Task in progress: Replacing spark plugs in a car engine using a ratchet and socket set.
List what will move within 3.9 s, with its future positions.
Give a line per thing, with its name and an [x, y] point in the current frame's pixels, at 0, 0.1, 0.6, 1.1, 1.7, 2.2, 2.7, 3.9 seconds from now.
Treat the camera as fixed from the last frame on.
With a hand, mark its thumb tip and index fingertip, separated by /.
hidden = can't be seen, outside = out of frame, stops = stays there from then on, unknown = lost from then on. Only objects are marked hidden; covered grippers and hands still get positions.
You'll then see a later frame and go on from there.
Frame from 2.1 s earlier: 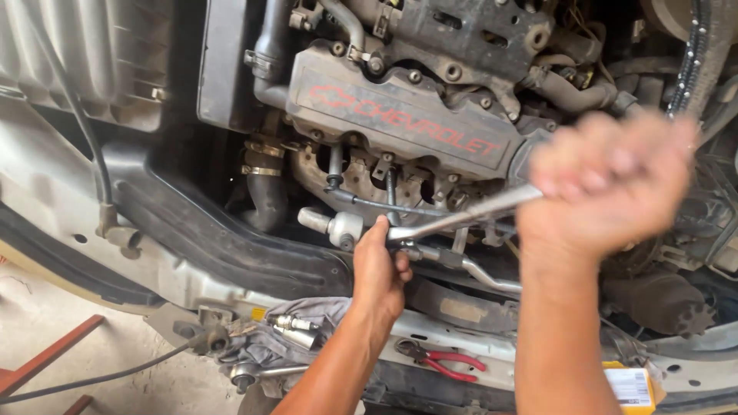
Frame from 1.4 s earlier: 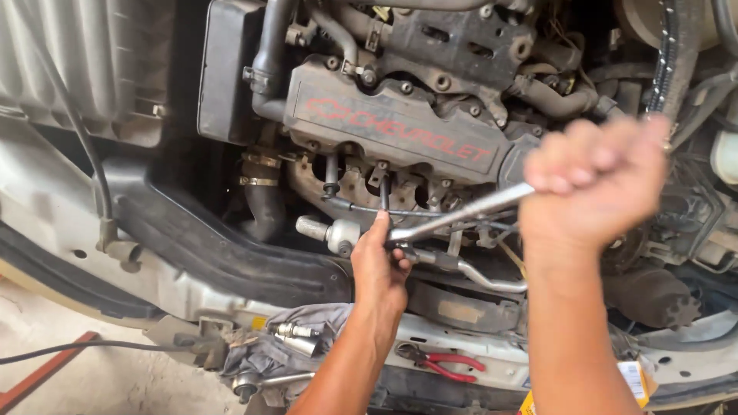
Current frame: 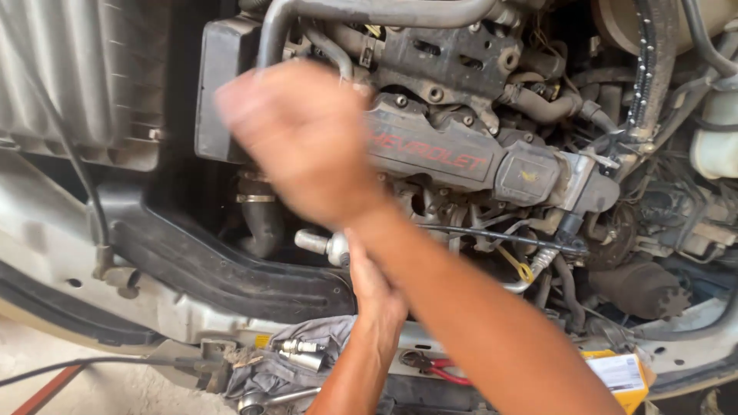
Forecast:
long chrome wrench handle: [427, 191] [423, 190] [385, 225] [495, 200] hidden hidden [471, 219] [431, 167]
left hand: [349, 228]/[384, 215] [351, 220]/[375, 230] [352, 230]/[387, 222] [370, 214]/[382, 238] [349, 225]/[384, 232] [365, 223]/[382, 231] [370, 225]/[378, 233] [383, 218]/[396, 225]
right hand: [234, 101]/[224, 98] [489, 47]/[476, 51] [359, 57]/[350, 94] [633, 90]/[612, 154] [214, 112]/[225, 129] [276, 85]/[259, 81] [592, 143]/[587, 142] [434, 156]/[415, 148]

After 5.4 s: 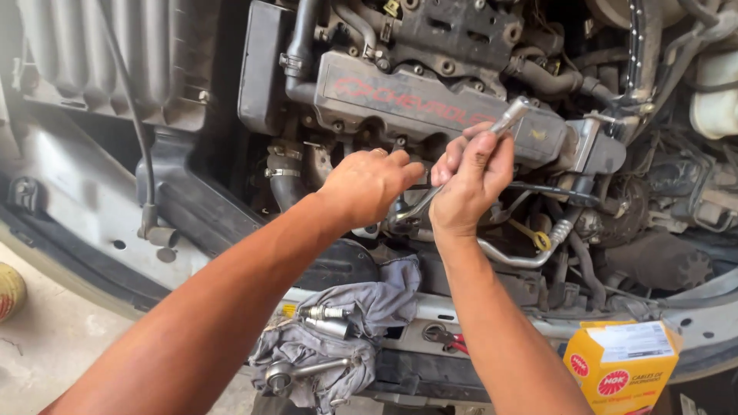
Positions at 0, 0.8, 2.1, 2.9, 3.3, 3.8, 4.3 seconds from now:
long chrome wrench handle: [467, 161] [461, 179] [395, 346] [404, 335] stops
left hand: [385, 190]/[407, 177] [403, 211]/[402, 214] [395, 215]/[404, 216] [411, 222]/[413, 218] [403, 218]/[403, 220] [404, 223]/[395, 218] [407, 223]/[399, 216]
right hand: [494, 133]/[468, 134] [460, 184]/[453, 167] [390, 348]/[404, 337] [443, 220]/[443, 213] [410, 200]/[409, 202] [406, 192]/[400, 198] [400, 187]/[402, 195]

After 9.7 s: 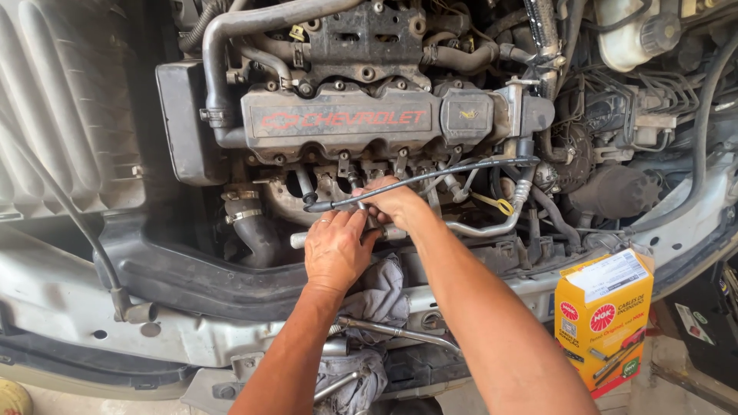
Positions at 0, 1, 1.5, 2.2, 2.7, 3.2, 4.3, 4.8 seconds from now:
spark plug socket with extension: [359, 194] [358, 197] [357, 189] [355, 187] [358, 197] [356, 190] [356, 193] [424, 270]
left hand: [374, 236]/[364, 216] [375, 236]/[363, 217] [376, 234]/[363, 218] [375, 234]/[361, 219] [377, 235]/[362, 218] [378, 233]/[363, 217] [374, 233]/[362, 219] [358, 287]/[354, 276]
right hand: [350, 193]/[358, 199] [353, 195]/[357, 199] [346, 196]/[359, 201] [346, 194]/[360, 199] [349, 189]/[355, 193] [343, 196]/[356, 200] [358, 201]/[359, 200] [432, 300]/[434, 283]

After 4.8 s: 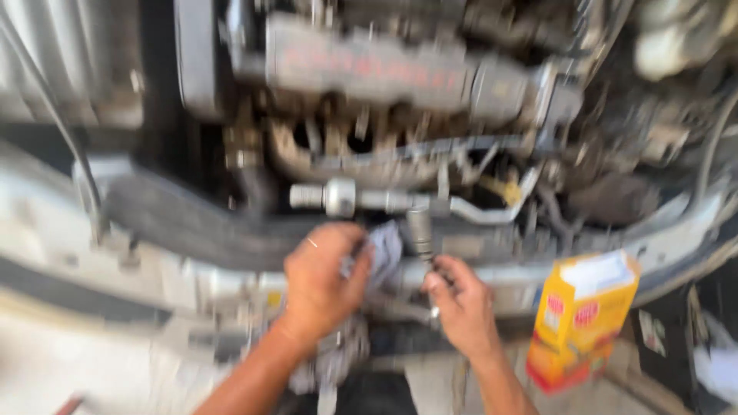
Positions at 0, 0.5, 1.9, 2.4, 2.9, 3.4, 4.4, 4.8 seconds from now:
spark plug socket with extension: [424, 248] [462, 304] [484, 312] stops
used spark plug: hidden hidden hidden hidden [375, 146] [405, 291] [330, 296] [330, 296]
left hand: [366, 249]/[363, 237] [336, 293]/[334, 285] [296, 206]/[285, 190] [300, 208]/[287, 188] [305, 207]/[289, 186] [252, 262]/[248, 247] outside/[282, 408] [316, 380]/[311, 369]
right hand: [432, 278]/[434, 262] [478, 314]/[475, 303] [376, 150]/[370, 150] [370, 150]/[367, 147] [380, 156]/[374, 161] [425, 297]/[415, 309] [396, 326]/[395, 304] [368, 300]/[357, 280]

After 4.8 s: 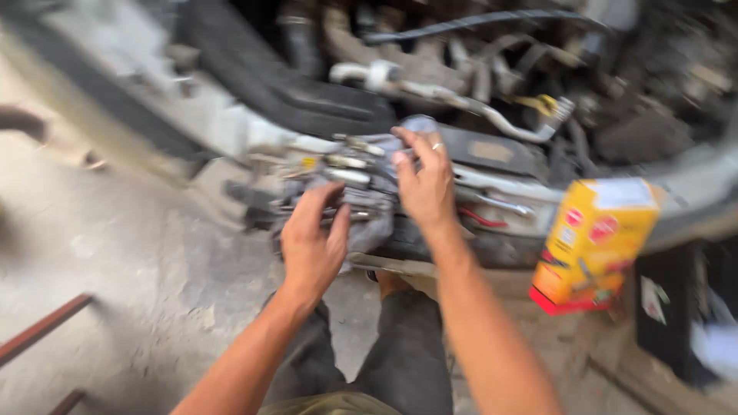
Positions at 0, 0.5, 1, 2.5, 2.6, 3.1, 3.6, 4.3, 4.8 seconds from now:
left hand: [344, 203]/[343, 187] [450, 294]/[452, 283] [443, 285]/[439, 275] [50, 211]/[120, 136] [42, 212]/[99, 133] [127, 182]/[130, 133] [106, 167]/[113, 141] [129, 231]/[172, 178] [116, 264]/[157, 213]
right hand: [399, 152]/[392, 129] [461, 301]/[460, 309] [475, 279]/[467, 267] [413, 263]/[404, 253] [417, 269]/[408, 255] [434, 274]/[422, 265] [441, 272]/[428, 264] [409, 256]/[394, 245] [399, 255]/[387, 249]

